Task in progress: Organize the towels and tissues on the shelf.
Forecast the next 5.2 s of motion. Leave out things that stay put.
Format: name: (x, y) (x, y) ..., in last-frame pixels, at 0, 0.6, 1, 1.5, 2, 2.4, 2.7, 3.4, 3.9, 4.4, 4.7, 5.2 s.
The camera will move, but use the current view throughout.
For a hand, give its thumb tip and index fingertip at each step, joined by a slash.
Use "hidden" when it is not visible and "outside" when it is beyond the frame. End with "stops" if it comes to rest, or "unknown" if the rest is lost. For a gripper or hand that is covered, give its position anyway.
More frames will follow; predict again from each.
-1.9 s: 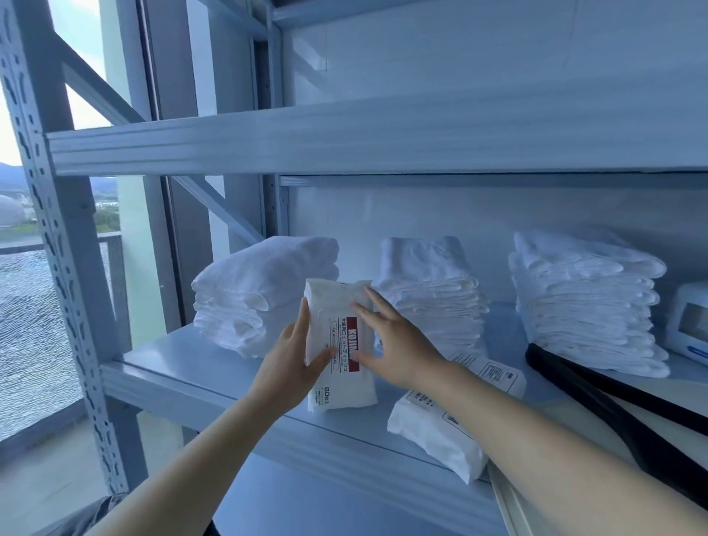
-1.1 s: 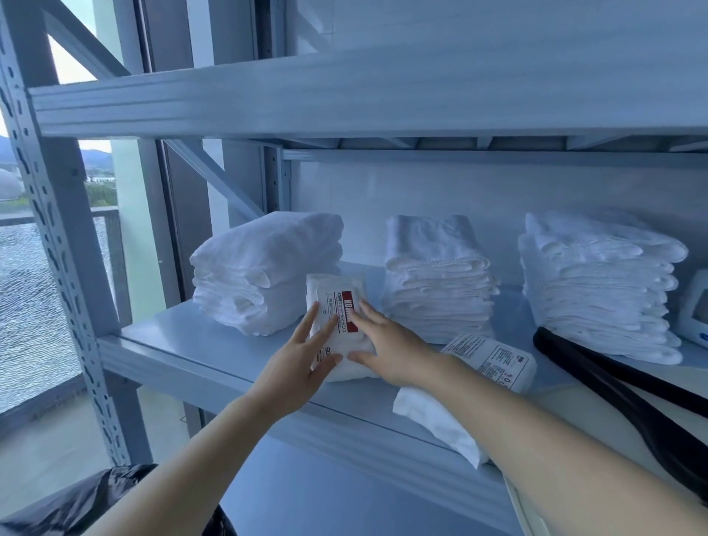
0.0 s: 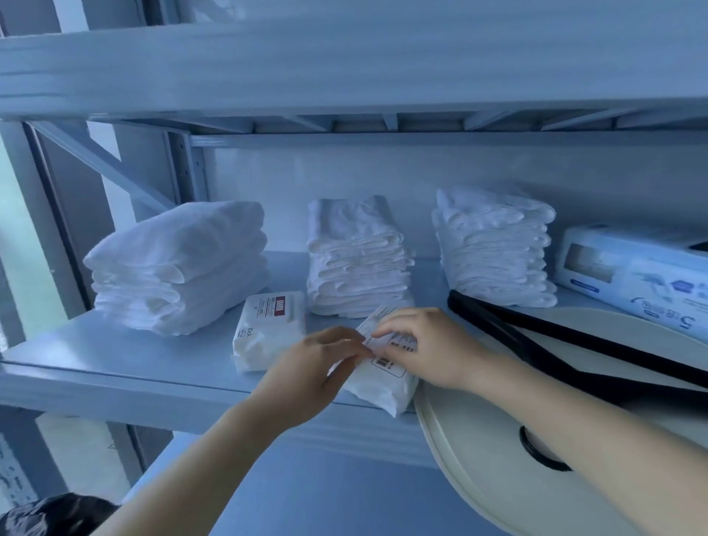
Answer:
white wet wipes pack with red label: (383, 359) (400, 354) (399, 351) (385, 351) (402, 326) (388, 322) (386, 314) (375, 311) (371, 313) (376, 327) (373, 352) (373, 356)
left hand: (360, 354)/(375, 354) (381, 388)/(385, 356) (388, 380)/(391, 353) (358, 377)/(376, 337) (383, 321)/(395, 287) (365, 295)/(381, 273) (377, 313)/(388, 268) (369, 300)/(374, 245) (372, 348)/(375, 295) (373, 351)/(376, 302) (361, 342)/(373, 329) (354, 347)/(369, 335)
right hand: (369, 349)/(367, 336) (397, 415)/(391, 360) (402, 401)/(394, 359) (406, 382)/(395, 343) (416, 346)/(423, 273) (404, 304)/(409, 252) (407, 301)/(401, 259) (392, 293)/(392, 241) (383, 333)/(384, 276) (381, 333)/(384, 292) (384, 340)/(380, 329) (382, 344)/(379, 330)

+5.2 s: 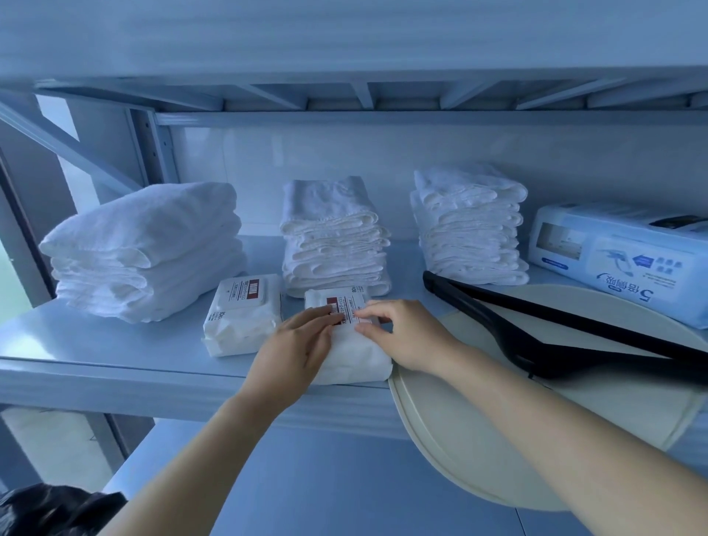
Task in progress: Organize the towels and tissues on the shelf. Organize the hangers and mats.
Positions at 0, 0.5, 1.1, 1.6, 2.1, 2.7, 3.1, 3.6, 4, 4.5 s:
black clothes hanger: (555, 346) (555, 346) (555, 346) (617, 352) (625, 347) (627, 348) (635, 349) (661, 354) (673, 352) (693, 349)
black clothes hanger: hidden hidden (566, 366) (614, 365) (616, 361) (612, 362) (614, 362) (628, 367) (633, 364) (643, 363)
left hand: (327, 327)/(342, 315) (371, 311)/(378, 296) (534, 336)/(545, 319) (593, 375)/(580, 358) (588, 366)/(582, 353) (582, 373)/(580, 350) (582, 372)/(578, 349) (599, 377)/(585, 358) (605, 375)/(585, 357) (638, 378)/(601, 358)
right hand: (355, 323)/(352, 309) (396, 317)/(394, 300) (545, 321)/(532, 310) (598, 373)/(579, 346) (602, 368)/(583, 345) (601, 366)/(585, 348) (602, 369)/(583, 346) (616, 375)/(605, 359) (619, 371)/(600, 353) (628, 371)/(611, 353)

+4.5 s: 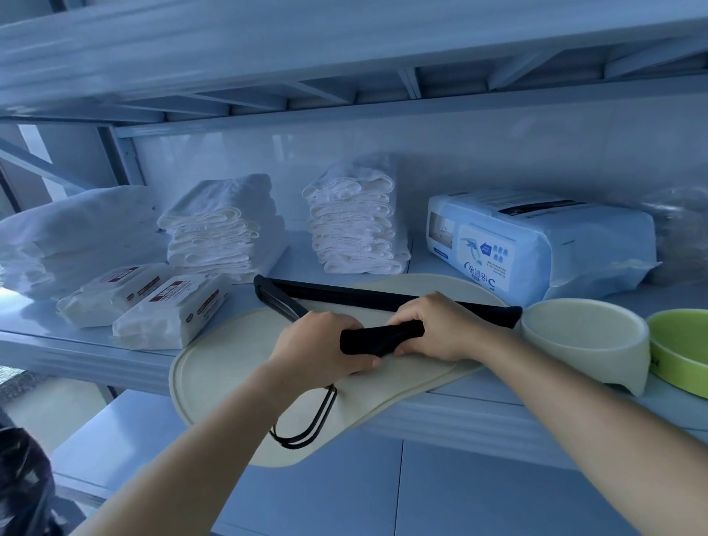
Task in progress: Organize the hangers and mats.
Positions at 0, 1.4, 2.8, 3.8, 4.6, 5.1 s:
black clothes hanger: (378, 329) (349, 331) stops
black clothes hanger: (378, 344) hidden (349, 312) stops
cream oval mats: (343, 376) (343, 376) (355, 321) (415, 291) stops
left hand: (377, 358)/(364, 339) (341, 292)/(340, 282) (356, 268)/(347, 265) (354, 261)/(351, 271) (469, 236)/(470, 241) (592, 259)/(584, 220)
right hand: (393, 353)/(380, 336) (372, 284)/(372, 276) (390, 269)/(396, 260) (399, 269)/(398, 247) (518, 235)/(511, 216) (627, 263)/(623, 226)

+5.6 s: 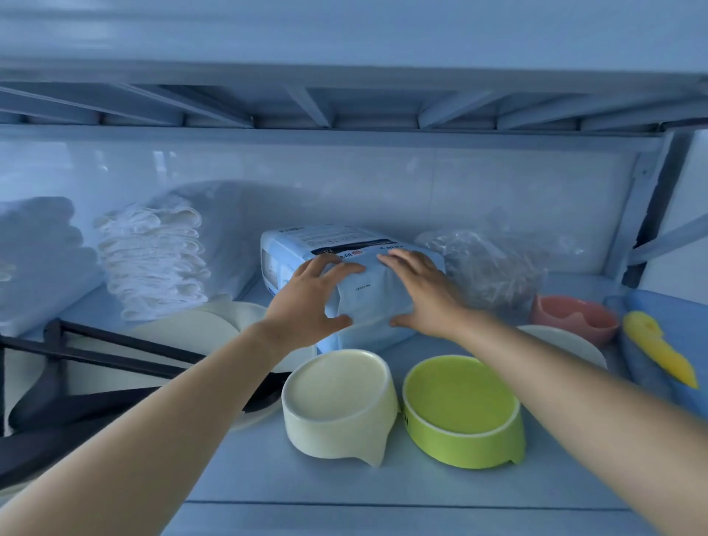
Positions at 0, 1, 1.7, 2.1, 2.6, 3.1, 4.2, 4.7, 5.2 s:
blue honeycare pet pad package: (348, 282) (349, 276) (345, 276) (347, 274) (349, 274) (348, 271) (335, 224) (326, 226) (320, 225)
left hand: (353, 317)/(363, 264) (332, 291)/(347, 254) (330, 280)/(323, 279) (339, 304)/(343, 292) (336, 304)/(332, 304) (324, 299)/(317, 303) (306, 279)/(310, 227) (292, 218)/(299, 184) (267, 208)/(283, 175)
right hand: (388, 322)/(380, 254) (375, 291)/(372, 250) (383, 291)/(380, 269) (390, 302)/(386, 288) (391, 292)/(389, 294) (398, 287)/(394, 292) (360, 257)/(350, 218) (379, 203)/(375, 177) (351, 232)/(347, 180)

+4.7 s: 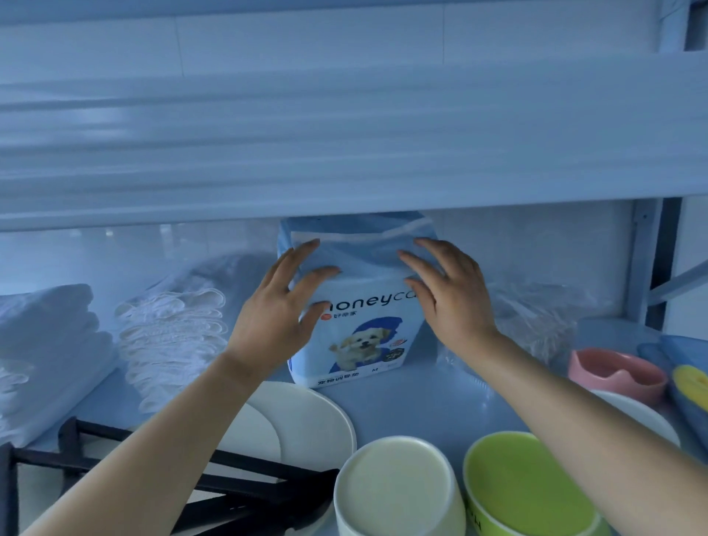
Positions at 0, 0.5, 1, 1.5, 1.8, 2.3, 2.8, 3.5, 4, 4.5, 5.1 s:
cream oval mats: (199, 464) (199, 464) (199, 464) (199, 464) (199, 464) (199, 464) (199, 464) (199, 464) (199, 464) (199, 464) (90, 487)
blue honeycare pet pad package: (356, 301) (347, 298) (341, 296) (340, 291) (340, 292) (343, 286) stops
left hand: (328, 301)/(335, 268) (298, 289)/(315, 258) (295, 320)/(319, 274) (321, 341)/(332, 296) (333, 344)/(342, 300) (321, 366)/(326, 333) (220, 452)/(227, 443) (138, 431)/(148, 424) (158, 414)/(168, 403) (155, 414)/(147, 424) (183, 402)/(182, 403)
right hand: (412, 278)/(406, 254) (382, 306)/(376, 257) (366, 299)/(360, 237) (370, 321)/(357, 274) (374, 329)/(361, 284) (366, 359)/(357, 332) (279, 440)/(267, 420) (219, 422)/(218, 407) (220, 414)/(229, 384) (227, 408)/(244, 390) (258, 388)/(265, 386)

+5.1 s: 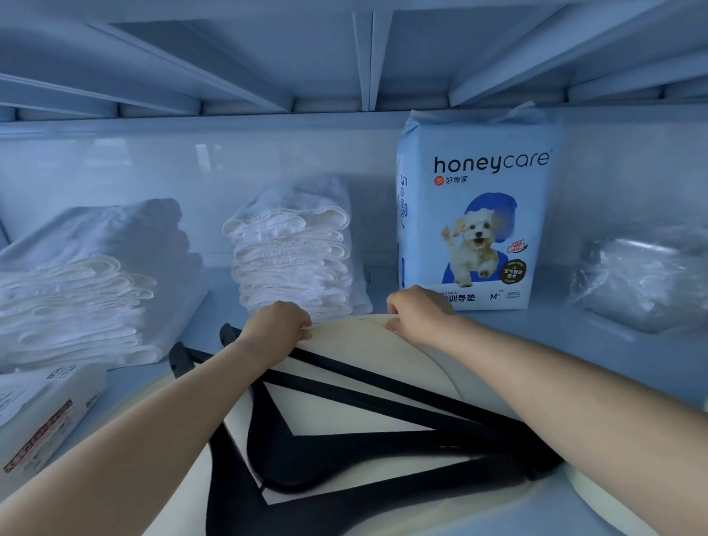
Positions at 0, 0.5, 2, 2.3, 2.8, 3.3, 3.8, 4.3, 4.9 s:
black clothes hanger: (315, 503) (315, 503) (315, 503) (315, 503) (315, 503) (315, 503) (306, 458) (313, 434) (310, 449)
cream oval mats: (332, 418) (324, 430) (332, 413) (344, 413) (337, 432) stops
left hand: (307, 328)/(301, 329) (299, 347)/(300, 354) (288, 321)/(285, 320) (299, 330)/(302, 313) (295, 329)/(296, 324) (304, 398)/(310, 402) (298, 388)/(305, 382) (265, 348)/(267, 349) (287, 323)/(283, 313)
right hand: (387, 319)/(395, 317) (363, 338)/(361, 315) (388, 317)/(394, 313) (396, 325)/(399, 321) (362, 348)/(358, 332) (326, 426)/(331, 411) (332, 395)/(337, 390) (358, 337)/(365, 339) (392, 336)/(397, 307)

